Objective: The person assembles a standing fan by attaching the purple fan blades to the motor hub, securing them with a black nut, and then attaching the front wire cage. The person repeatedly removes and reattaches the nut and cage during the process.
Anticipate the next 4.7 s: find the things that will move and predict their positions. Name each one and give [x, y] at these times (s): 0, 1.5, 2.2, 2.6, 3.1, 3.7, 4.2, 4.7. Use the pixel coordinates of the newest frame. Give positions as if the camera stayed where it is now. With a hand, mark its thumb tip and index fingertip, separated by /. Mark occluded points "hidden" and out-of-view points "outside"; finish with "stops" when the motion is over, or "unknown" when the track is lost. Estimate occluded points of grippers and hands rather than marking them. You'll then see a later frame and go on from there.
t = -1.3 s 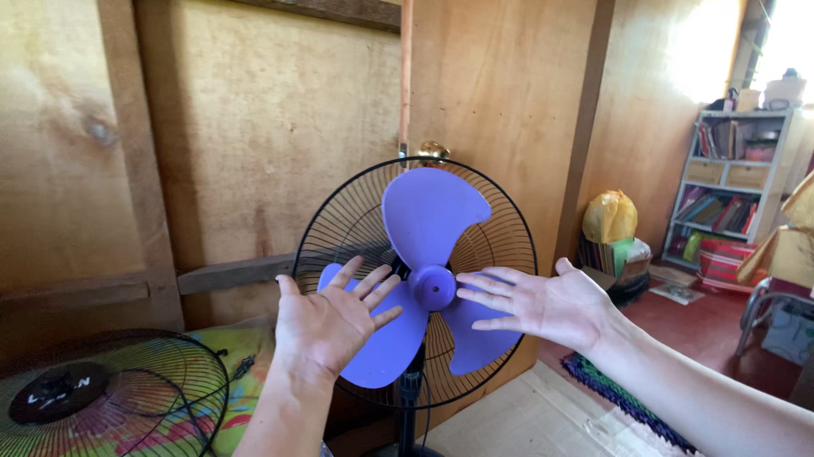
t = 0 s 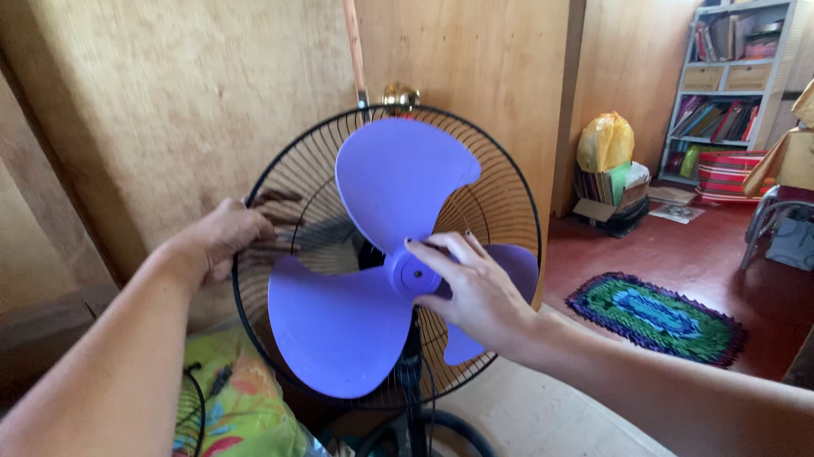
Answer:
round black blade nut: outside outside outside outside [49, 404] [219, 280] [484, 273] [486, 324]
left hand: [268, 232]/[271, 239] [357, 230]/[303, 192] [222, 277]/[302, 268] [139, 413]/[142, 388] [1, 444]/[20, 426] [210, 268]/[212, 282] [400, 246]/[432, 259] [395, 294]/[408, 258]
right hand: [418, 306]/[408, 245] [511, 190]/[455, 241] [548, 210]/[456, 235] [394, 254]/[314, 318] [291, 323]/[257, 380] [354, 308]/[325, 307] [494, 229]/[469, 245] [484, 217]/[450, 250]

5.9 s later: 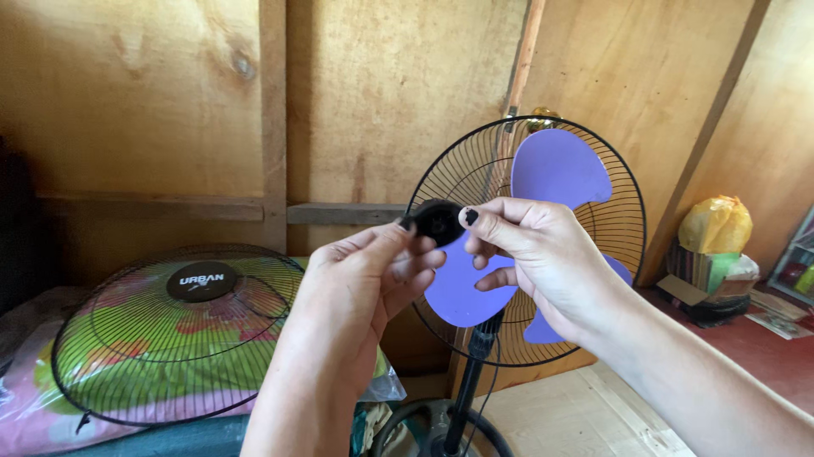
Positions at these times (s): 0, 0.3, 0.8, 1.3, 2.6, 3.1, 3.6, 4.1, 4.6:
round black blade nut: [439, 223] [495, 222] [674, 209] [722, 236] [541, 240] stops
left hand: [400, 228]/[421, 239] [440, 218]/[462, 237] [619, 228]/[621, 210] [649, 240]/[664, 238] [398, 212]/[406, 180] [401, 213]/[406, 183] [402, 215]/[402, 187] [409, 230]/[398, 203] [434, 235]/[433, 216]
right hand: [478, 215]/[465, 228] [524, 220]/[505, 226] [701, 225]/[657, 195] [742, 242]/[704, 216] [544, 261]/[539, 236] [532, 252]/[548, 252] [534, 259]/[554, 242] [541, 265]/[538, 234] [540, 258]/[553, 226]

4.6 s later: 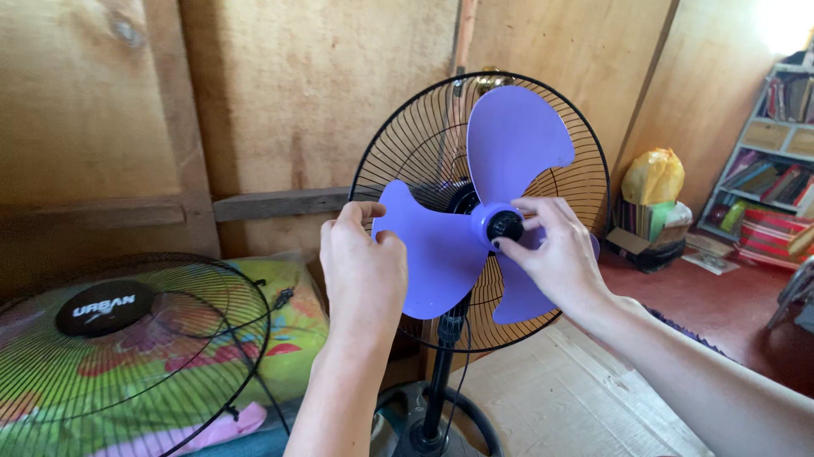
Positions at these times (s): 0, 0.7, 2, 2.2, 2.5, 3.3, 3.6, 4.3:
purple three-blade fan propeller: [497, 226] [495, 221] [495, 225] [499, 222] [496, 226] [518, 235] stops
round black blade nut: [505, 227] [500, 226] [499, 231] [500, 231] [496, 231] [515, 229] [523, 228] [523, 228]
black wire front cage with URBAN logo: [104, 308] [104, 308] [104, 308] [104, 308] [104, 308] [104, 308] [104, 308] [128, 309]
left hand: [381, 234]/[378, 210] [419, 221]/[419, 206] [445, 233]/[444, 219] [440, 236]/[439, 223] [397, 203]/[372, 192] [334, 176]/[301, 163] [178, 194]/[149, 197] outside
right hand: [504, 244]/[514, 206] [502, 244]/[505, 210] [496, 246]/[502, 216] [493, 244]/[510, 218] [491, 245]/[509, 223] [441, 239]/[455, 197] [332, 235]/[345, 203] [233, 256]/[266, 256]

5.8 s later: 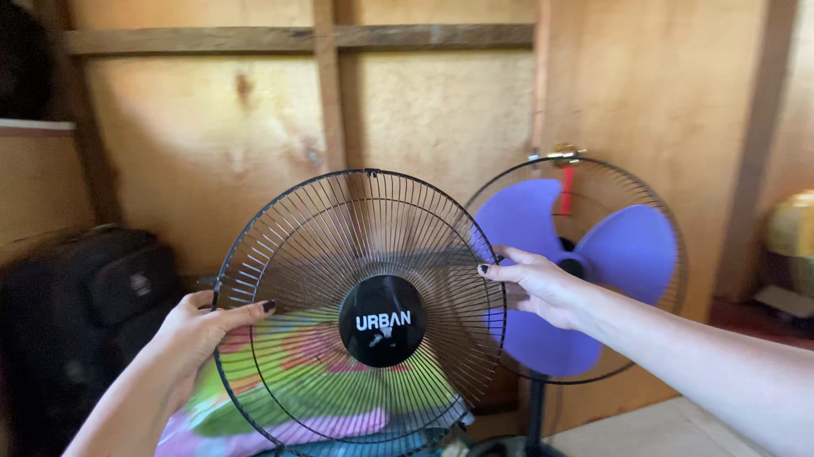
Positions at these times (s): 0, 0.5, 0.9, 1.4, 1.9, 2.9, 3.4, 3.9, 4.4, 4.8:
black wire front cage with URBAN logo: [383, 321] [540, 291] [577, 293] [570, 276] [556, 284] [549, 285] [553, 292] [550, 294] [553, 295] [550, 283]
left hand: [266, 310]/[247, 304] [435, 264]/[410, 257] [476, 266]/[464, 264] [476, 255]/[462, 252] [470, 258]/[456, 255] [458, 265]/[442, 258] [461, 266]/[434, 251] [457, 268]/[430, 256] [459, 269]/[434, 260] [458, 258]/[442, 253]
right hand: [484, 271]/[484, 251] [663, 257]/[673, 237] [693, 258]/[699, 239] [674, 243]/[675, 225] [656, 254]/[661, 238] [653, 253]/[667, 237] [657, 262]/[671, 241] [654, 266]/[669, 244] [655, 265]/[669, 246] [641, 248]/[668, 238]

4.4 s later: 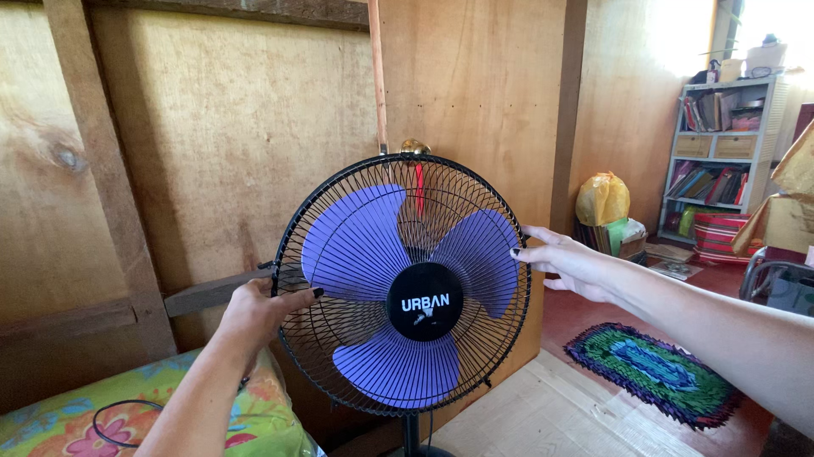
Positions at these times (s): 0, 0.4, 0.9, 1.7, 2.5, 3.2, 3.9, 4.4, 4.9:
left hand: [312, 296]/[281, 286] [306, 285]/[287, 279] [312, 297]/[287, 290] [315, 304]/[304, 299] [398, 331]/[417, 351] [299, 320]/[379, 298] [149, 370]/[255, 332] [32, 392]/[181, 334] [110, 380]/[230, 322]
right hand: [516, 256]/[524, 230] [502, 239]/[521, 222] [505, 247]/[517, 229] [506, 247]/[520, 228] [485, 269]/[452, 336] [560, 271]/[482, 289] [650, 267]/[566, 266] [616, 255]/[537, 256] [553, 228]/[473, 238]

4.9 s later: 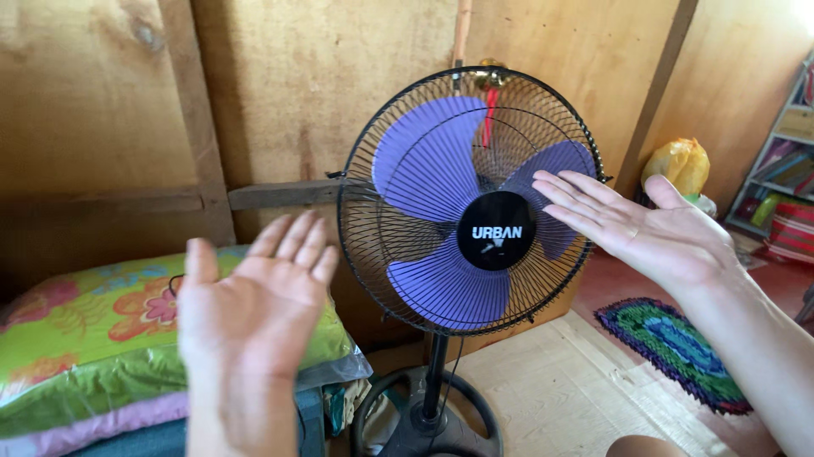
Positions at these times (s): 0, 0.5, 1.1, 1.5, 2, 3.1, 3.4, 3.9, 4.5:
black wire front cage with URBAN logo: [496, 231] [496, 231] [496, 231] [496, 231] [496, 231] [494, 225] [484, 228] [495, 184] [502, 109]
left hand: [193, 241]/[297, 212] [363, 196]/[400, 227] [455, 154]/[499, 249] [491, 158]/[530, 245] [377, 204]/[318, 206] [402, 213]/[366, 205] [395, 214]/[347, 211] [364, 181]/[346, 208] [329, 96]/[305, 105]
right hand: [653, 175]/[555, 173] [596, 161]/[610, 208] [631, 169]/[691, 268] [670, 175]/[691, 275] [602, 204]/[599, 217] [581, 206]/[587, 211] [579, 204]/[592, 216] [616, 168]/[609, 171] [638, 108]/[633, 108]

